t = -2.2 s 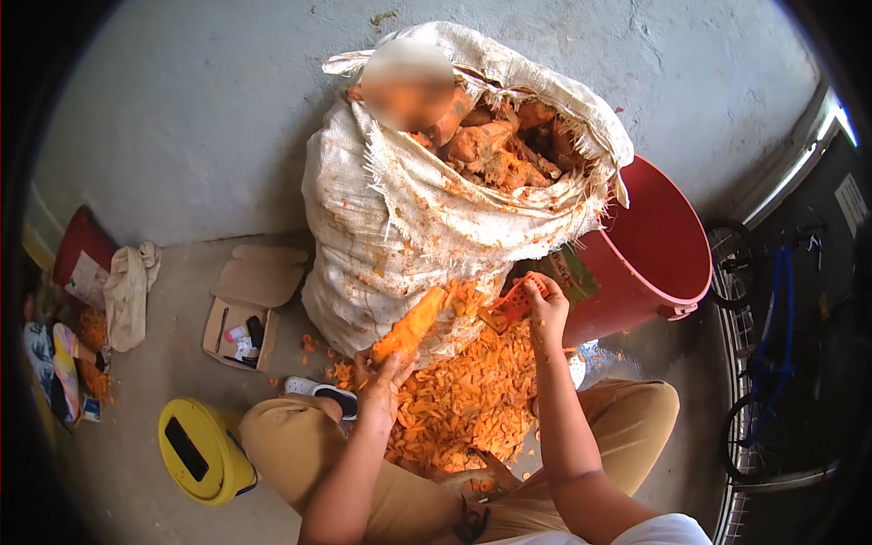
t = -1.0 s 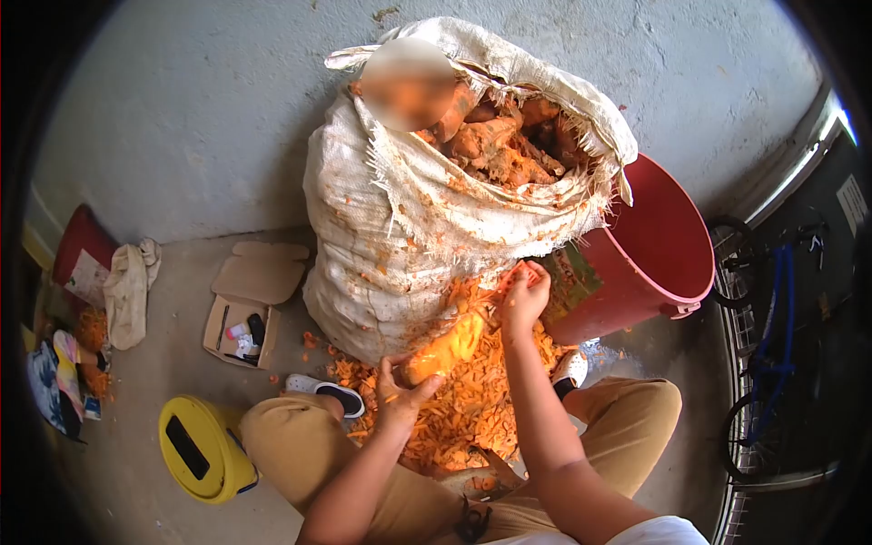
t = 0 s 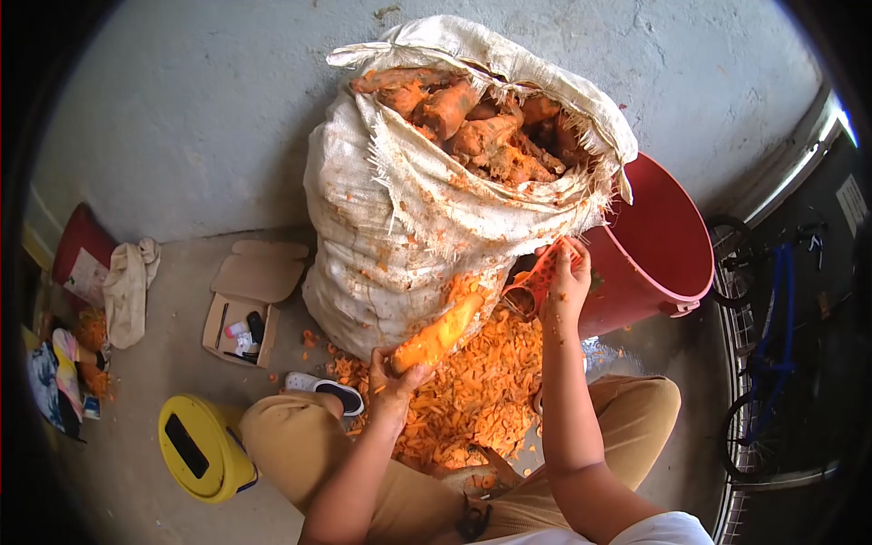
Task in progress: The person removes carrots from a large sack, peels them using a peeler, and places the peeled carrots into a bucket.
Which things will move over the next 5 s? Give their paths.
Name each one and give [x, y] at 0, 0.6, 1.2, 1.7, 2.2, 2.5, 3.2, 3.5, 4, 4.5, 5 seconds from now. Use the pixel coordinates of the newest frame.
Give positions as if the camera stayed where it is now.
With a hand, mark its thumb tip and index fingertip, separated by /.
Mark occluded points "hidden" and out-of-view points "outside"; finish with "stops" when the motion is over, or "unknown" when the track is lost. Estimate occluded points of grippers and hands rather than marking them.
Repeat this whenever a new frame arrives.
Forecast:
large orange carrot: [436, 335] [443, 353] [437, 355] [436, 356] [438, 356] [445, 346] [439, 370] [449, 362] [452, 361] [454, 353] [440, 349]
red-orange plastic peeler: [535, 281] [481, 302] [472, 311] [480, 312] [524, 302] [512, 299] [476, 314] [530, 299] [525, 305] [511, 308] [542, 288]
left hand: [422, 364]/[402, 349] [435, 377]/[411, 353] [436, 375]/[412, 351] [440, 374]/[414, 349] [430, 382]/[401, 355] [444, 374]/[413, 348] [462, 385]/[433, 344] [455, 392]/[431, 352] [450, 388]/[432, 350] [448, 377]/[438, 349] [427, 377]/[421, 344]
right hand: [564, 244]/[565, 239] [524, 270]/[529, 265] [498, 281]/[505, 276] [510, 277]/[513, 272] [552, 279]/[544, 285] [536, 268]/[537, 266] [496, 286]/[508, 275] [552, 277]/[560, 274] [553, 281]/[560, 281] [537, 277]/[540, 273] [569, 263]/[577, 255]

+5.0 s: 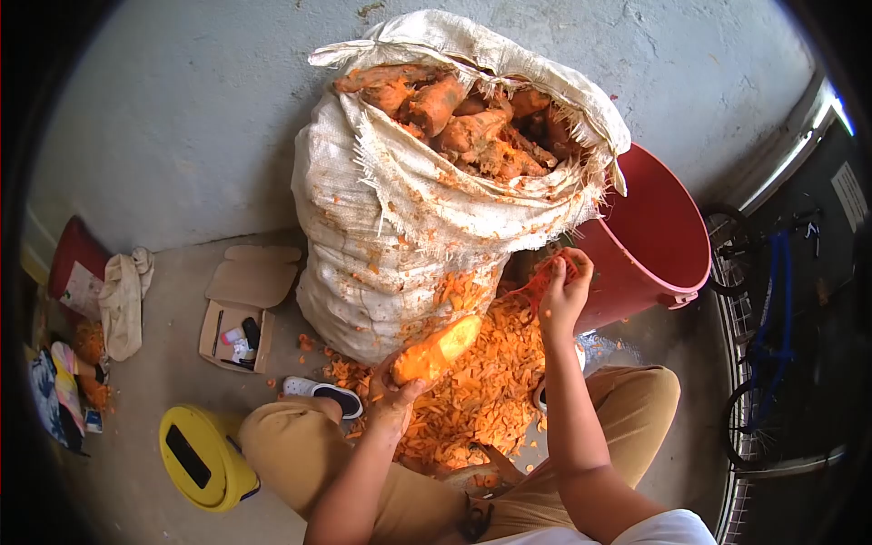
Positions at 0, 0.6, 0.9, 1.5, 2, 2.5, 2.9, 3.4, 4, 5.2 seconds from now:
red-orange plastic peeler: [537, 285] [553, 291] [490, 313] [533, 290] [490, 302] [494, 293] [505, 289] [507, 302] [508, 318] [517, 299]
left hand: [422, 381]/[416, 347] [406, 385]/[396, 352] [427, 380]/[415, 346] [410, 378]/[402, 348] [420, 374]/[408, 344] [425, 380]/[413, 350] [416, 379]/[405, 347] [409, 375]/[399, 344] [412, 374]/[400, 346] [425, 387]/[410, 351]
right hand: [564, 258]/[572, 250] [581, 266]/[584, 266] [513, 277]/[520, 272] [561, 254]/[559, 249] [515, 264]/[512, 256] [517, 264]/[520, 266] [516, 264]/[527, 250] [471, 340]/[453, 325] [523, 280]/[525, 272] [551, 263]/[554, 262]

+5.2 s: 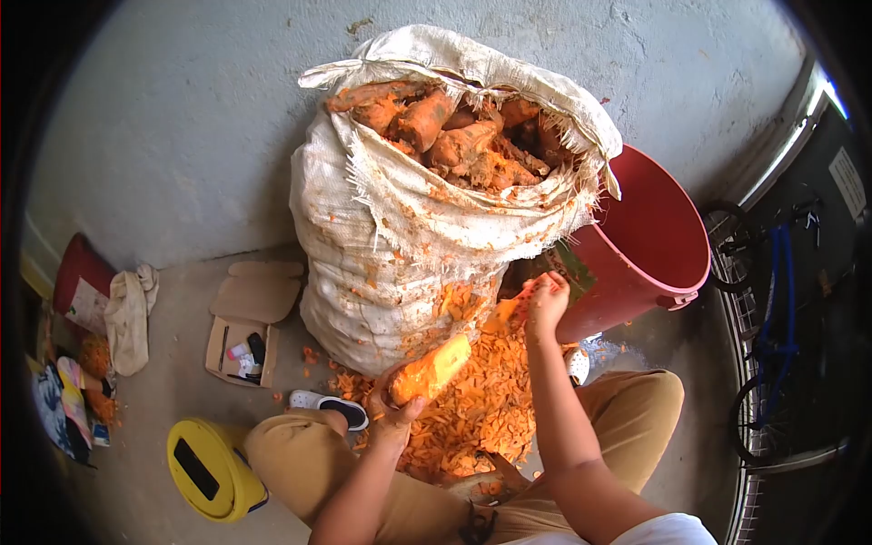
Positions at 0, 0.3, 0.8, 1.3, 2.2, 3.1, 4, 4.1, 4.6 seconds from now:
large orange carrot: [429, 369] [435, 358] [427, 348] [437, 357] [420, 350] [418, 347] [461, 393] [469, 395] [472, 394]
red-orange plastic peeler: [514, 308] [471, 328] [524, 298] [473, 320] [502, 304] [510, 297] [486, 314] [481, 318] [470, 327]
left hand: [423, 397]/[408, 362] [430, 382]/[417, 354] [418, 378]/[409, 349] [438, 380]/[423, 351] [399, 375]/[410, 349] [404, 372]/[401, 350] [427, 415]/[452, 369] [439, 417]/[456, 370] [445, 417]/[461, 376]
right hand: [547, 271]/[550, 269] [497, 282]/[504, 272] [557, 261]/[564, 246] [500, 284]/[504, 278] [514, 269]/[513, 255] [534, 258]/[532, 248] [502, 282]/[494, 280] [492, 286]/[490, 282] [480, 292]/[483, 287]

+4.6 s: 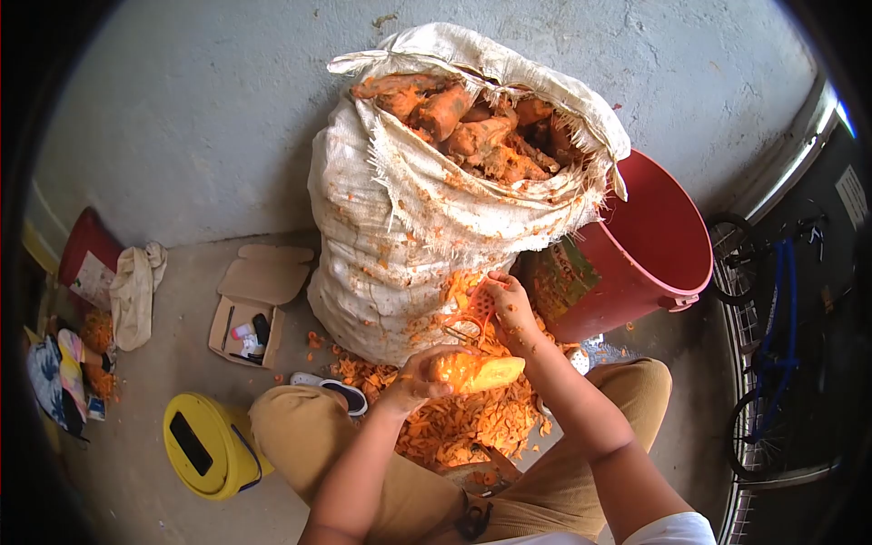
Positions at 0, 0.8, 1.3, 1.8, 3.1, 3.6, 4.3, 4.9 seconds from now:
large orange carrot: [476, 372] [460, 349] [452, 347] [437, 338] [440, 366] [435, 363] [450, 367] [449, 379]
red-orange plastic peeler: [476, 311] [506, 309] [523, 314] [474, 382] [470, 311] [483, 301] [513, 287] [464, 327]
left hand: [448, 393]/[465, 355] [453, 372]/[444, 338] [444, 370]/[432, 321] [394, 318]/[422, 314] [424, 328]/[453, 336] [406, 327]/[446, 340] [452, 355]/[446, 327] [467, 393]/[451, 332]
right hand: [488, 277]/[490, 274] [532, 274]/[541, 272] [524, 290]/[524, 284] [462, 350]/[455, 342] [492, 274]/[496, 267] [501, 259]/[502, 255] [529, 257]/[533, 250] [471, 298]/[479, 286]

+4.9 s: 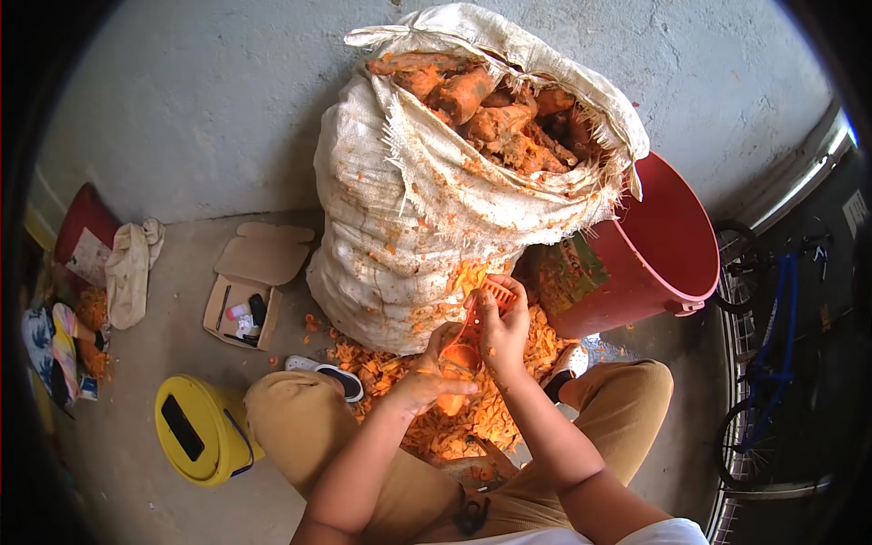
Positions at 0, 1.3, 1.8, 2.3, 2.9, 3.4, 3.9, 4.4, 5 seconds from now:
large orange carrot: [456, 375] [452, 376] [450, 366] [453, 372] [454, 361] [453, 363] [466, 357] [455, 354] [440, 349]
red-orange plastic peeler: [476, 322] [473, 321] [534, 290] [524, 298] [487, 312] [476, 323] [575, 268] [512, 310] [486, 311]
left hand: [475, 391]/[460, 325] [471, 387]/[459, 328] [467, 382]/[457, 327] [465, 381]/[467, 348] [465, 384]/[452, 332] [467, 383]/[461, 330] [468, 386]/[464, 326] [446, 336]/[474, 342] [423, 316]/[455, 318]
right hand: [485, 292]/[493, 279] [486, 294]/[490, 284] [559, 258]/[561, 255] [550, 268]/[550, 267] [520, 277]/[524, 269] [501, 284]/[504, 273] [610, 228]/[609, 220] [539, 274]/[538, 268] [509, 270]/[505, 264]

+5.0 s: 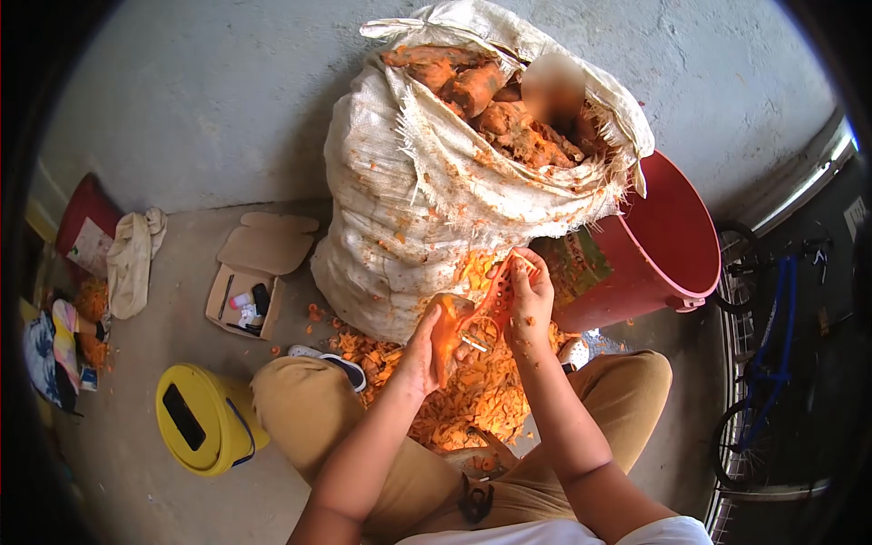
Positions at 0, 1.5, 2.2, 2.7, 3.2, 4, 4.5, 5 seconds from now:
large orange carrot: [448, 337] [449, 358] [459, 368] [456, 365] [470, 362] hidden hidden [563, 462]
red-orange plastic peeler: [495, 300] [465, 319] [484, 315] [543, 273] [518, 283] [575, 304] [659, 300] [635, 438]
left hand: [433, 303]/[463, 307] [430, 300]/[465, 310] [448, 313]/[473, 326] [434, 315]/[461, 322] [455, 317]/[476, 333] [416, 320]/[426, 338] [470, 324]/[486, 312] unknown
right hand: [518, 260]/[514, 254] [491, 268]/[489, 265] [506, 272]/[507, 268] [564, 242]/[564, 239] [538, 255]/[537, 253] [592, 280]/[591, 280] [676, 275]/[671, 271] [634, 423]/[633, 416]

